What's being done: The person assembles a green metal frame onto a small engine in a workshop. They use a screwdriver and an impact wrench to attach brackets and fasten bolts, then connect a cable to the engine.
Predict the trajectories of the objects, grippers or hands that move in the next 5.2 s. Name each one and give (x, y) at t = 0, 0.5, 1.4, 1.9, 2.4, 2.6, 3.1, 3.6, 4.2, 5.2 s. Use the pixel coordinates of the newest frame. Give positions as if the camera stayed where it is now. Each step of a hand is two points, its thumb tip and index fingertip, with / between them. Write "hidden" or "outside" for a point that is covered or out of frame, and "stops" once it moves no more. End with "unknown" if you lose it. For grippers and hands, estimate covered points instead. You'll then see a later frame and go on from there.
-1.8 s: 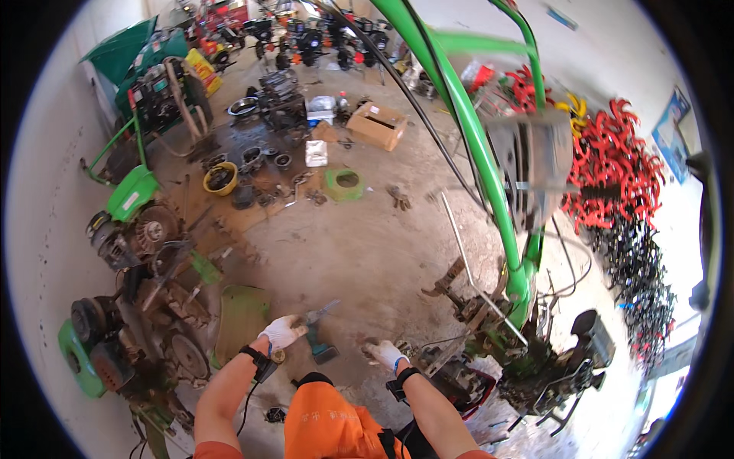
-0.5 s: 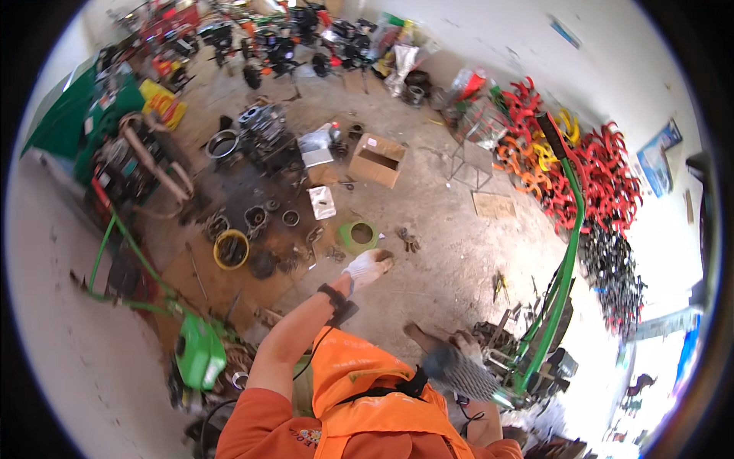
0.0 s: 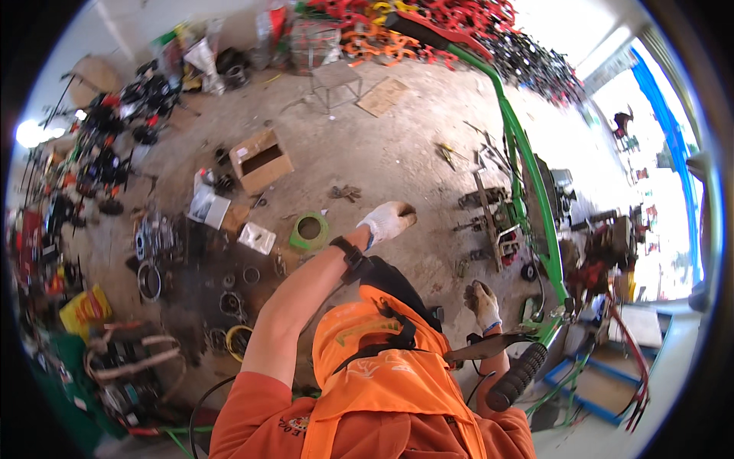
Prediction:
yellow-handled screwdriver: (450, 150) (450, 150) (450, 150) (450, 150) (450, 150) (450, 150) (448, 158) (451, 145) (427, 119) (375, 263)
yellow and black long-nose pliers: (447, 158) (447, 158) (447, 158) (447, 158) (447, 158) (447, 158) (450, 159) (458, 139) (435, 107) (359, 259)
left hand: (413, 219)/(412, 214) (447, 217)/(445, 215) (423, 124)/(425, 131) (439, 130)/(441, 131) (437, 155)/(444, 151) (436, 162)/(445, 160) (435, 165)/(443, 160) (443, 145)/(440, 149) (420, 113)/(417, 118) (364, 260)/(369, 259)
right hand: (478, 285)/(472, 283) (450, 318)/(446, 316) (412, 237)/(409, 236) (364, 220)/(361, 219) (353, 222)/(349, 226) (350, 225)/(346, 225) (352, 223)/(348, 227) (395, 185)/(391, 191) (315, 137)/(310, 146) (265, 179)/(267, 183)

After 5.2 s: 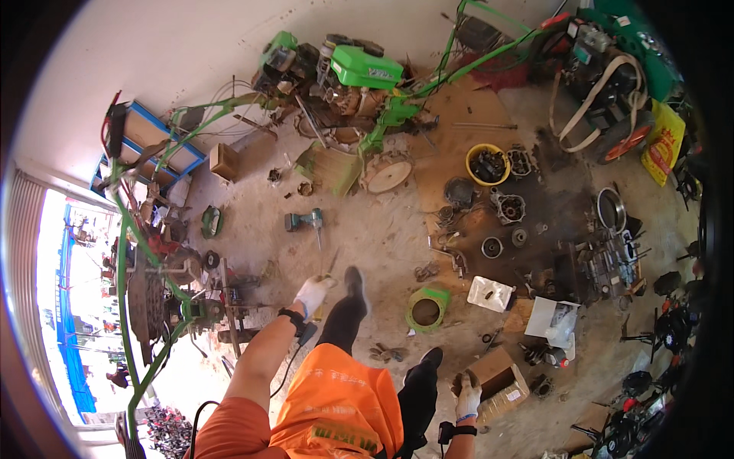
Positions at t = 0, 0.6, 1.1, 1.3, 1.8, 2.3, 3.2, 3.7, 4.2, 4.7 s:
yellow-handled screwdriver: (326, 279) (293, 247) (266, 249) (251, 251) hidden hidden (293, 241) (279, 230) (241, 231) (234, 232)
yellow and black long-nose pliers: (329, 282) (298, 242) (267, 241) (248, 241) (238, 249) (241, 242) (286, 243) (282, 242) (277, 242) (273, 241)
brass-coloured throttle bracket: hidden (268, 271) (268, 271) (268, 271) (268, 271) (268, 271) (268, 271) (276, 249) (255, 250) (256, 255)
thin black control cable: hidden hidden hidden hidden hidden hidden hidden (266, 297) (251, 290) (255, 292)
left hand: (334, 282)/(332, 284) (301, 247)/(301, 254) (273, 243)/(276, 249) (255, 241)/(260, 249) (247, 244)/(252, 256) (248, 235)/(262, 238) (285, 239)/(298, 234) (280, 230)/(292, 233) (247, 216)/(252, 225) (240, 216)/(241, 226)
right hand: (466, 374)/(466, 369) (380, 217)/(383, 220) (293, 160)/(294, 164) (273, 154)/(274, 158) (222, 171)/(227, 174) (180, 220)/(186, 223) (280, 258)/(284, 261) (275, 252)/(284, 261) (256, 256)/(266, 259) (261, 259)/(268, 264)

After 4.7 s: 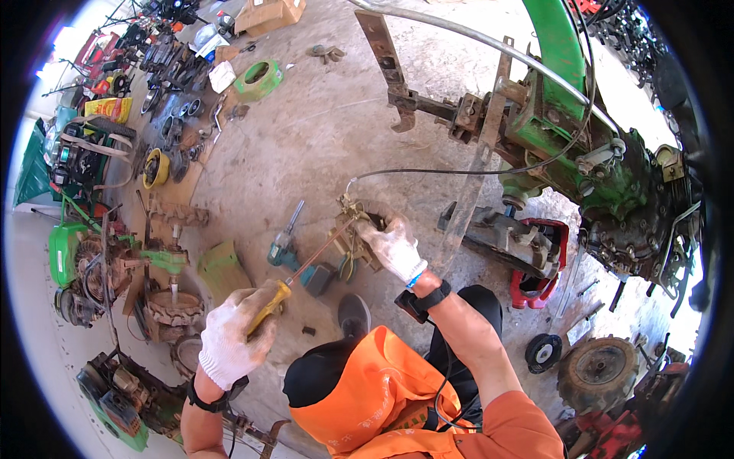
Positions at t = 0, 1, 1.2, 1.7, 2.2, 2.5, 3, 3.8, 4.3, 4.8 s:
yellow-handled screwdriver: (287, 283) (294, 276) (293, 279) (296, 276) (299, 275) (303, 278) (298, 265) (318, 278) (343, 290) (343, 290)
brass-coloured throttle bracket: (357, 233) (361, 233) (362, 232) (363, 234) (363, 234) (366, 227) (373, 216) (392, 225) (378, 243) (369, 266)
thin black control cable: (430, 171) (435, 169) (436, 168) (433, 171) (433, 171) (436, 170) (444, 169) (458, 170) (445, 178) (400, 136)
left hand: (270, 318)/(273, 287) (274, 313)/(286, 283) (269, 317)/(281, 289) (271, 315)/(290, 289) (274, 311)/(294, 287) (285, 303)/(289, 276) (267, 286)/(261, 268) (283, 288)/(300, 300) (331, 266)/(329, 263) (323, 165)/(331, 170)
right hand: (360, 224)/(356, 207) (363, 221)/(360, 208) (364, 220)/(362, 207) (365, 226)/(362, 212) (364, 225)/(360, 210) (370, 221)/(368, 210) (375, 218)/(376, 201) (392, 222)/(393, 205) (382, 233)/(379, 217) (372, 261)/(370, 237)

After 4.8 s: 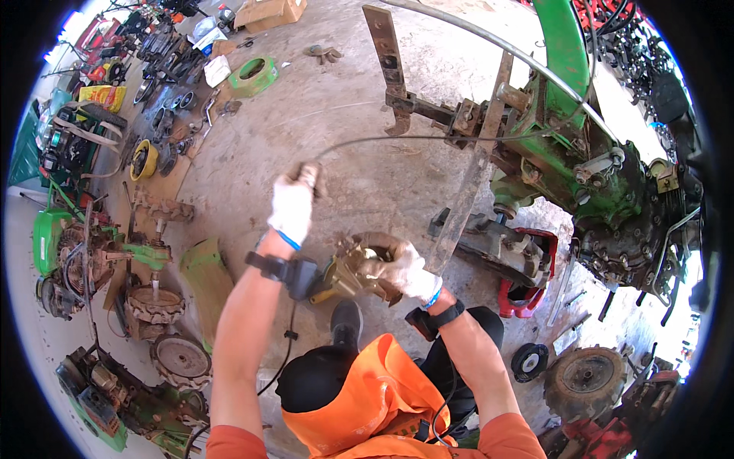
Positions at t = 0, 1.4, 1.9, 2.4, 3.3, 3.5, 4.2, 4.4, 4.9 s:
brass-coloured throttle bracket: (358, 270) (344, 257) (301, 225) (256, 202) (264, 211) (268, 215) (268, 215) (267, 215) (271, 189)
thin black control cable: (396, 138) (445, 183) stops
left hand: (315, 163)/(323, 169) (331, 261)/(336, 250) (287, 228)/(291, 222) (248, 217)/(253, 215) (247, 208)/(243, 208) (251, 203)/(245, 202) (262, 217)/(254, 208) (262, 216)/(260, 209) (264, 190)/(270, 184)
right hand: (360, 264)/(358, 240) (345, 258)/(349, 229) (362, 255)/(364, 239) (386, 256)/(387, 243) (389, 278)/(392, 268) (394, 278)/(397, 270) (377, 275)/(380, 264) (374, 267)/(376, 257) (367, 253)/(376, 244)

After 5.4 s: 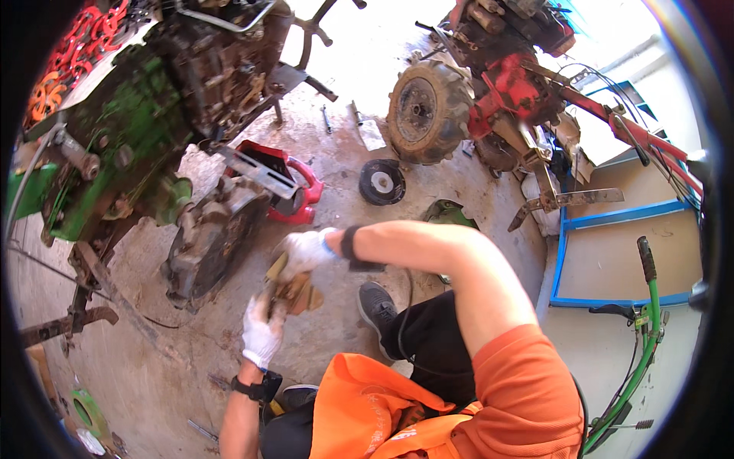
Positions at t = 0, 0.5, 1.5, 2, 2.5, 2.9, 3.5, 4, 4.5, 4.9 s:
brass-coloured throttle bracket: (289, 288) (376, 218) (435, 249) hidden hidden hidden (452, 248) stops
black round fan with metal hub: (382, 182) (382, 182) (382, 182) (382, 182) (382, 180) (420, 197) (476, 231) (476, 222) (483, 229) (483, 229)
left hand: (278, 306)/(271, 285) (256, 338)/(251, 325) (243, 342)/(237, 335) (249, 339)/(244, 332) (250, 338)/(243, 331) (242, 350)/(236, 341) (244, 340)/(238, 332) (241, 346)/(236, 339) (243, 350)/(237, 340) (352, 273)/(332, 229)
right hand: (285, 283)/(280, 271) (381, 219)/(371, 210) (436, 238)/(443, 226) (427, 243)/(437, 231) (389, 200)/(389, 204) (422, 221)/(417, 217) (477, 252)/(477, 254) (459, 241)/(471, 227) (373, 117)/(360, 108) (335, 65)/(327, 45)

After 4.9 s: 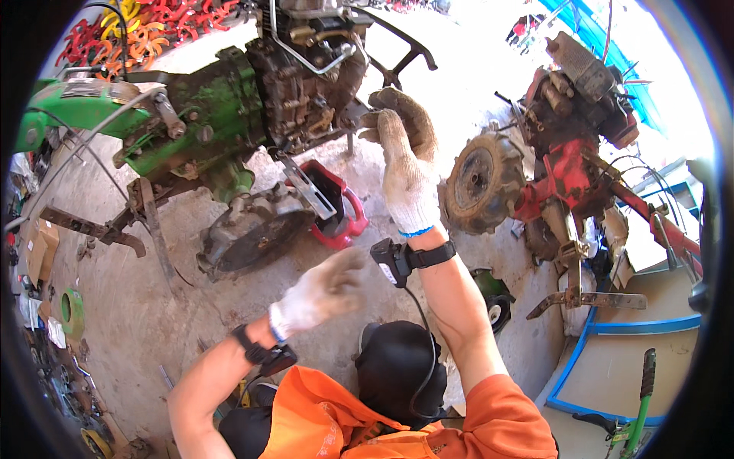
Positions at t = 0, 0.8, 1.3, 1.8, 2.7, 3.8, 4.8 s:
left hand: (356, 299)/(356, 259) (417, 278)/(410, 265) (142, 253)/(186, 226) (69, 262)/(71, 242) unknown
right hand: (388, 118)/(388, 100) (382, 90)/(381, 81) (296, 231)/(283, 214) (180, 389)/(172, 363) (189, 418)/(160, 388) (323, 83)/(274, 99) (361, 118)/(326, 122)

